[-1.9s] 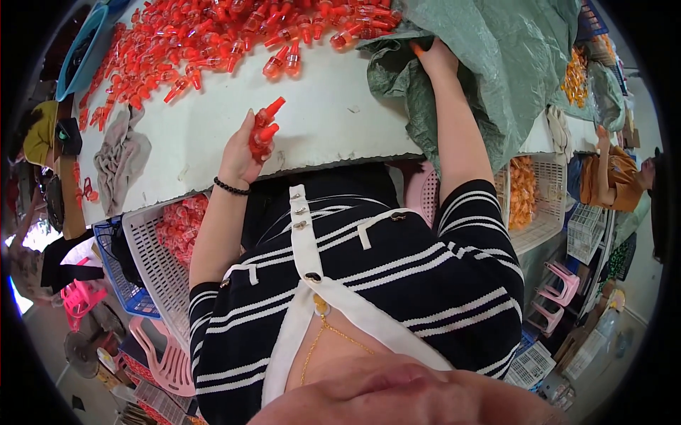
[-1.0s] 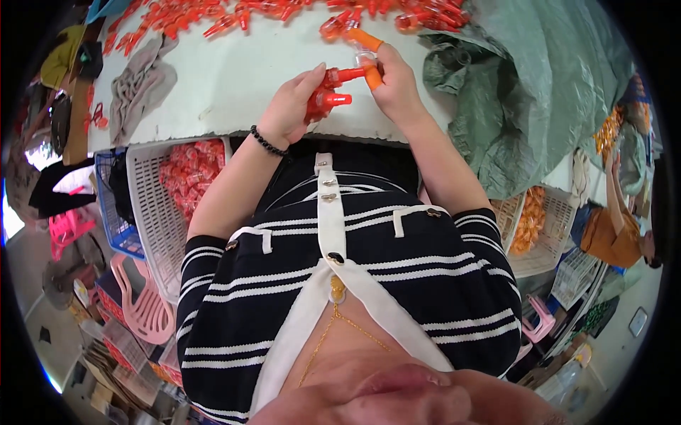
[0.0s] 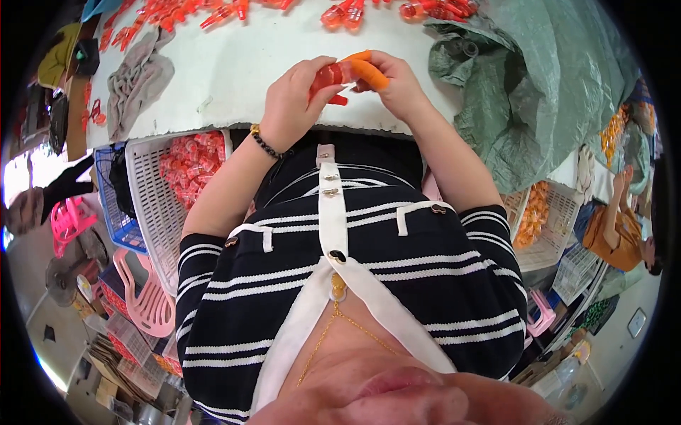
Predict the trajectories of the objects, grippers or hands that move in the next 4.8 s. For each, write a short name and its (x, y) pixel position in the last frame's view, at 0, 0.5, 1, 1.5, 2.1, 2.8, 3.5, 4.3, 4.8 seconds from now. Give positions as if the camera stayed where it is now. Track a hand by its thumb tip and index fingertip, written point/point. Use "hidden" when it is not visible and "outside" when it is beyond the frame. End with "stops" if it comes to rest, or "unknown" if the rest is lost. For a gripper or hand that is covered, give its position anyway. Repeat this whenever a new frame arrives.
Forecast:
red plastic bottle: (330, 75) (307, 54) (311, 57) (313, 51) (299, 52) hidden hidden hidden hidden
red plastic bottle: (330, 98) (305, 83) (309, 80) (322, 75) (315, 79) hidden hidden hidden hidden
clear plastic cap: (349, 72) (318, 47) (322, 50) (326, 44) (312, 40) hidden hidden hidden hidden
clear plastic cap: hidden hidden (476, 50) (342, 71) (330, 77) hidden hidden hidden hidden
red plastic bottle: hidden hidden hidden hidden hidden hidden (334, 17) (307, 34) (328, 47)
red plastic bottle: hidden hidden hidden hidden hidden hidden hidden (326, 54) (347, 58)
clear plastic cap: hidden hidden hidden hidden hidden hidden hidden (357, 39) (361, 54)
left hand: (337, 84)/(330, 63) (300, 58)/(309, 60) (298, 55)/(311, 62) (308, 47)/(315, 53) (304, 60)/(292, 49) (227, 82)/(216, 63) (334, 25)/(331, 9) (295, 31)/(331, 44) (335, 54)/(328, 51)
right hand: (351, 69)/(343, 62) (459, 44)/(460, 30) (463, 54)/(474, 46) (337, 85)/(332, 61) (315, 78)/(317, 75) (363, 21)/(363, 4) (455, 43)/(459, 33) (361, 45)/(360, 23) (351, 53)/(345, 48)

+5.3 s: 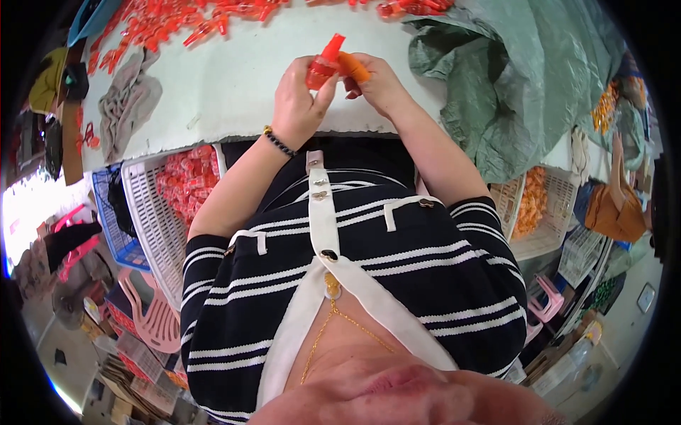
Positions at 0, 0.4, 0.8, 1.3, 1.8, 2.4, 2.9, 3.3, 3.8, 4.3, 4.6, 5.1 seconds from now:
red plastic bottle: (325, 64) (320, 60) (299, 54) (308, 64) (309, 81) (304, 90) hidden hidden hidden hidden hidden hidden
red plastic bottle: (340, 72) (336, 73) (303, 84) (295, 99) (286, 116) (294, 133) hidden hidden hidden hidden hidden hidden
clear plastic cap: (345, 67) (346, 74) (309, 85) (295, 110) (278, 126) (299, 139) hidden hidden hidden hidden hidden hidden
clear plastic cap: hidden hidden hidden (425, 37) (334, 67) (324, 80) hidden hidden hidden hidden hidden hidden
red plastic bottle: hidden hidden hidden hidden hidden hidden hidden hidden (267, 55) (260, 73) stops
left hand: (332, 71)/(319, 62) (327, 66)/(322, 61) (287, 55)/(311, 62) (298, 56)/(319, 75) (295, 62)/(321, 95) (304, 101)/(292, 95) (190, 162)/(172, 149) (220, 44)/(197, 25) (276, 60)/(264, 38) (267, 73)/(260, 55) (261, 77)/(253, 60) (262, 76)/(256, 59)
right hand: (340, 66)/(333, 66) (348, 63)/(340, 62) (461, 31)/(468, 26) (418, 48)/(422, 27) (337, 82)/(325, 55) (321, 87)/(313, 72) outside (377, 4)/outside (333, 25)/(341, 4) (489, 52)/(495, 45) outside (469, 16)/(487, 1)

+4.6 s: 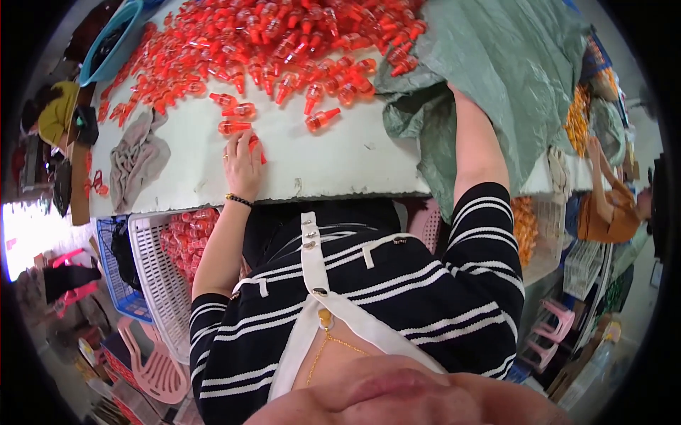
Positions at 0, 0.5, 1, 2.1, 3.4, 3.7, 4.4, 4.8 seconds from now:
red plastic bottle: (256, 148) (257, 145) (262, 146) (238, 133) (291, 158) (295, 157) (289, 164) (282, 172)
red plastic bottle: (233, 126) (233, 126) (233, 126) (228, 130) (254, 155) (253, 156) (266, 154) (266, 166)
clear plastic cap: hidden hidden hidden hidden (305, 156) (305, 154) (299, 161) (288, 165)
clear plastic cap: hidden hidden hidden hidden (345, 134) (345, 134) (350, 122) (353, 116)
left hand: (257, 148)/(249, 132) (258, 148)/(252, 132) (259, 151)/(252, 134) (237, 126)/(223, 118) (271, 130)/(274, 132) (275, 133)/(274, 134) (281, 141)/(282, 137) (275, 143)/(294, 149)
right hand: (444, 43)/(456, 29) (430, 70)/(445, 51) (420, 93)/(433, 78) (393, 99)/(409, 85) (303, 163)/(293, 147) (297, 161)/(293, 150) (335, 132)/(340, 113) (345, 121)/(347, 106)

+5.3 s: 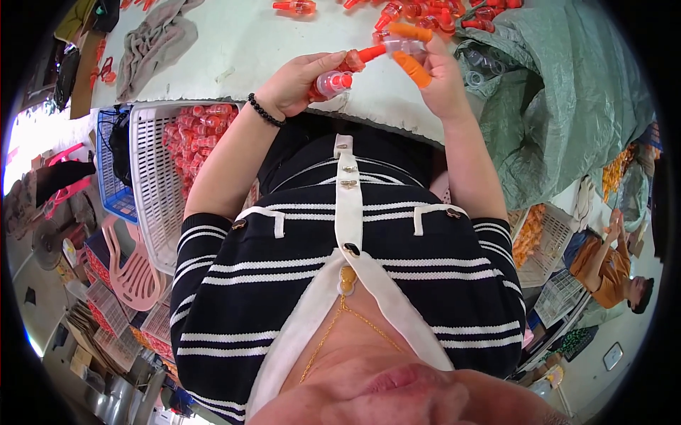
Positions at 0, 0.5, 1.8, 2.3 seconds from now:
clear plastic cap: (404, 48) (376, 64) hidden hidden
red plastic bottle: (387, 37) (387, 37) (383, 44) (375, 57)
red plastic bottle: (297, 7) (297, 7) (303, 8) (366, 84)
left hand: (337, 50)/(357, 64) (349, 60)/(358, 71) (302, 22)/(305, 2) (351, 57)/(361, 46)
right hand: (395, 58)/(396, 34) (373, 71)/(370, 52) (397, 49)/(405, 42) (383, 68)/(386, 62)

